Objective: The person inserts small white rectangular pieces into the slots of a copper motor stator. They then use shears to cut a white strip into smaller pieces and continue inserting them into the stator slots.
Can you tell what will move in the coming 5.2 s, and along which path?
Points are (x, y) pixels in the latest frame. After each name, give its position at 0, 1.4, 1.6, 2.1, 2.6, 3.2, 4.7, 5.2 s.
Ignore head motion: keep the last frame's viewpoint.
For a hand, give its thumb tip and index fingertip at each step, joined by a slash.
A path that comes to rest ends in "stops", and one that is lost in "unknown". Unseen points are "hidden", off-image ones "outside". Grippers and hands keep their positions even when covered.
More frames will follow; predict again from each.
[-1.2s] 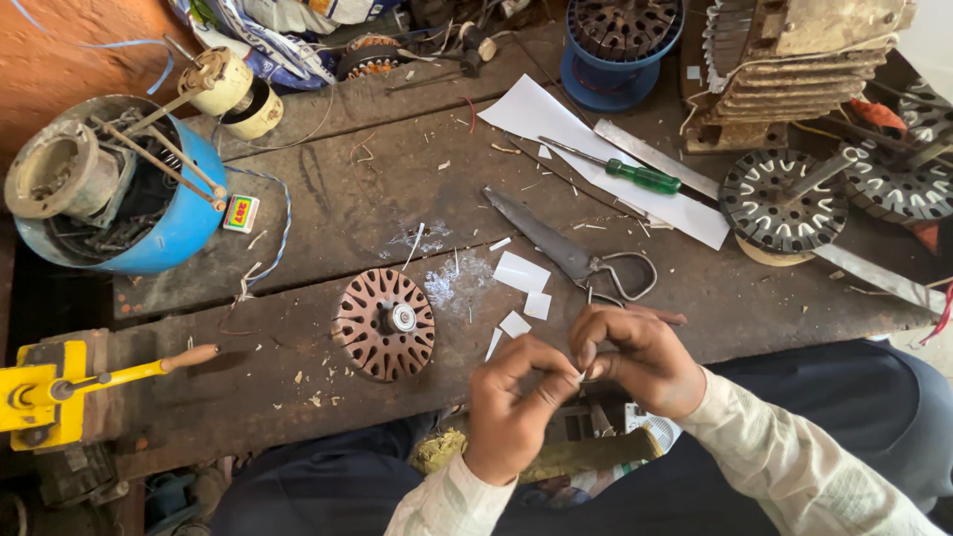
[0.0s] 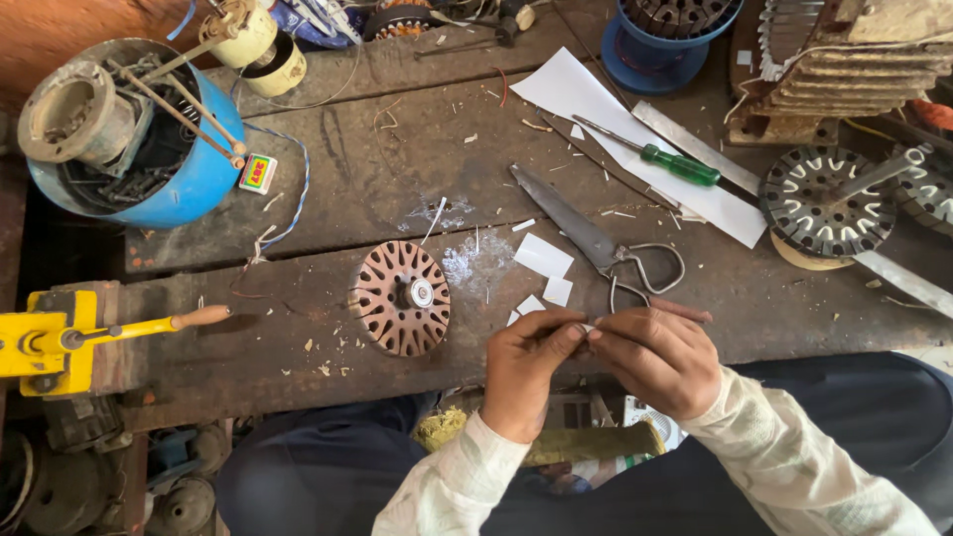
small white paper piece: (587, 328) (562, 326) (576, 343) (583, 347) (597, 327) (593, 334) (593, 312) (595, 336)
left hand: (577, 334)/(579, 322) (559, 327)/(557, 331) (569, 337)/(568, 341) (573, 338)/(570, 333) (596, 348)/(584, 326) (592, 342)/(586, 333) (591, 337)/(569, 303) (594, 346)/(588, 338)
right hand: (599, 340)/(601, 330) (571, 336)/(574, 326) (586, 346)/(586, 332) (598, 358)/(596, 349) (604, 327)/(604, 312) (597, 337)/(592, 320) (609, 319)/(609, 306) (603, 340)/(595, 323)

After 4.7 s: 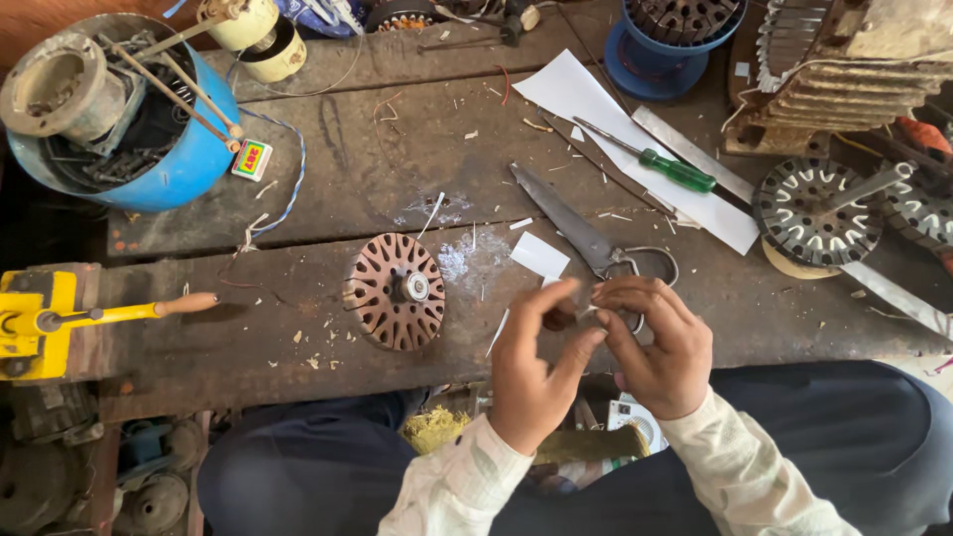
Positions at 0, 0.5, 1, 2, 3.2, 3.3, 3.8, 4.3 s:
small white paper piece: (593, 308) (594, 331) (569, 327) (574, 321) (567, 322) (565, 320) (391, 324) hidden
left hand: (591, 332)/(570, 298) (592, 342)/(587, 334) (557, 335)/(553, 330) (566, 333)/(562, 314) (558, 320)/(566, 301) (534, 326)/(538, 294) (337, 295)/(327, 289) (339, 299)/(329, 291)
right hand: (608, 315)/(609, 303) (602, 336)/(595, 319) (571, 327)/(584, 324) (588, 326)/(593, 261) (581, 330)/(584, 311) (579, 331)/(584, 310) (412, 335)/(407, 318) (389, 346)/(360, 326)

